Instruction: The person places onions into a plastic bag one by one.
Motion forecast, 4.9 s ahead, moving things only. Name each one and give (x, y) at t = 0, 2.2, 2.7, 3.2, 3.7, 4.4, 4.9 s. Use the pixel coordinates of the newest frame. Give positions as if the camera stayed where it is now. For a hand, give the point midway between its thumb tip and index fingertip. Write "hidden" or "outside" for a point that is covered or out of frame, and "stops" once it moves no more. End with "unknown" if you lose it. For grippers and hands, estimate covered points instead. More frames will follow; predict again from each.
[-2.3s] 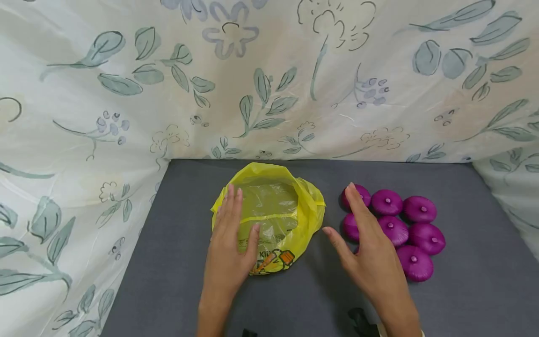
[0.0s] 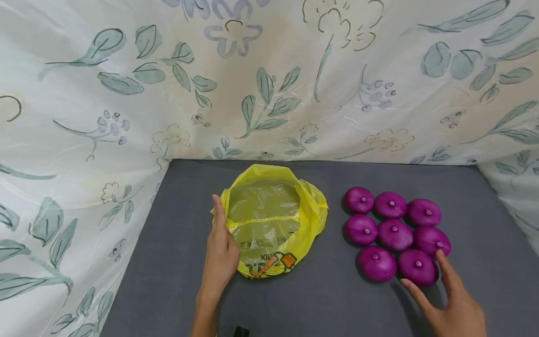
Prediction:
purple onion: (418, 268) hidden (397, 239) (372, 234) (339, 224) (308, 201) (296, 189)

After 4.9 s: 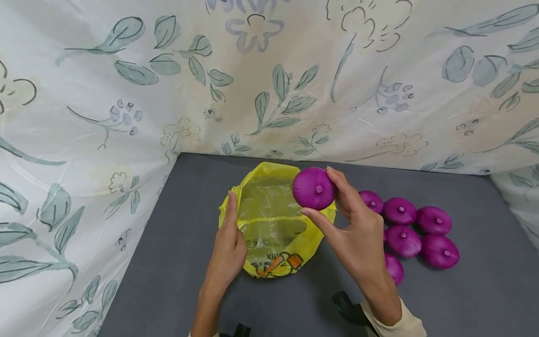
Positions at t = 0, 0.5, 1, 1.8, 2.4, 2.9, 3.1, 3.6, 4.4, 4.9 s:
purple onion: (314, 189) (295, 186) (277, 187) (259, 190) (252, 196) (250, 198) (251, 198) stops
right hand: (319, 195) (298, 189) (278, 188) (259, 190) (249, 195) (246, 197) (247, 197) (247, 198) (269, 189) (310, 163)

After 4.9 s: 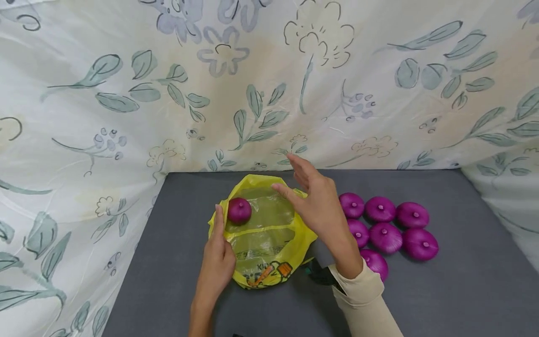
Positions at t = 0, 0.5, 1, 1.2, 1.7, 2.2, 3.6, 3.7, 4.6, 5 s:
right hand: (284, 170) (351, 144) (432, 153) (453, 164) (447, 193) (416, 227) (376, 262) (374, 262) (369, 263) (365, 262)

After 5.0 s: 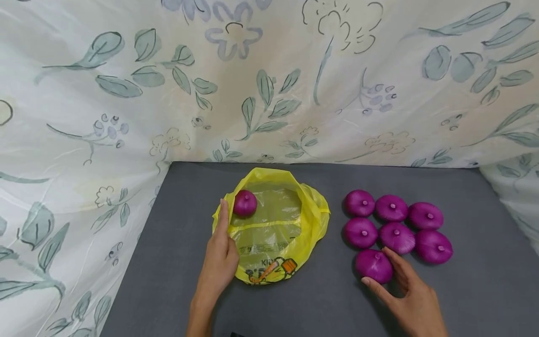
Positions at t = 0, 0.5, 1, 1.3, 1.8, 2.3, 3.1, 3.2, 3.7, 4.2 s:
purple onion: (374, 267) (374, 267) (373, 266) (374, 263) (379, 255) (380, 250) (367, 235) (366, 233) (364, 224) (351, 217)
right hand: (375, 264) (374, 264) (373, 262) (375, 260) (382, 253) (384, 248) (368, 233) (368, 231) (366, 222) (354, 217)

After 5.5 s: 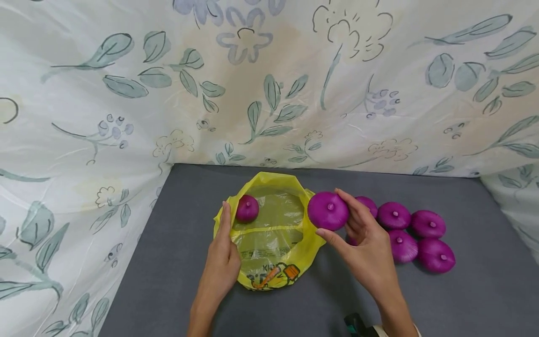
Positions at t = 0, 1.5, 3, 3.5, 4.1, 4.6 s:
purple onion: (328, 212) (299, 203) (274, 196) (273, 199) (270, 204) (269, 207)
right hand: (331, 212) (301, 203) (274, 197) (273, 198) (271, 202) (269, 204)

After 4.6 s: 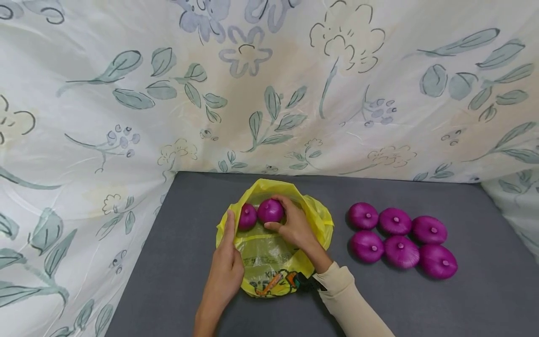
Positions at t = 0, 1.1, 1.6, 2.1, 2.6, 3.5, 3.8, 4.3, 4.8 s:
right hand: (270, 210) (271, 210) (278, 199) (309, 185) (368, 184) (501, 188) (529, 205) outside (509, 246)

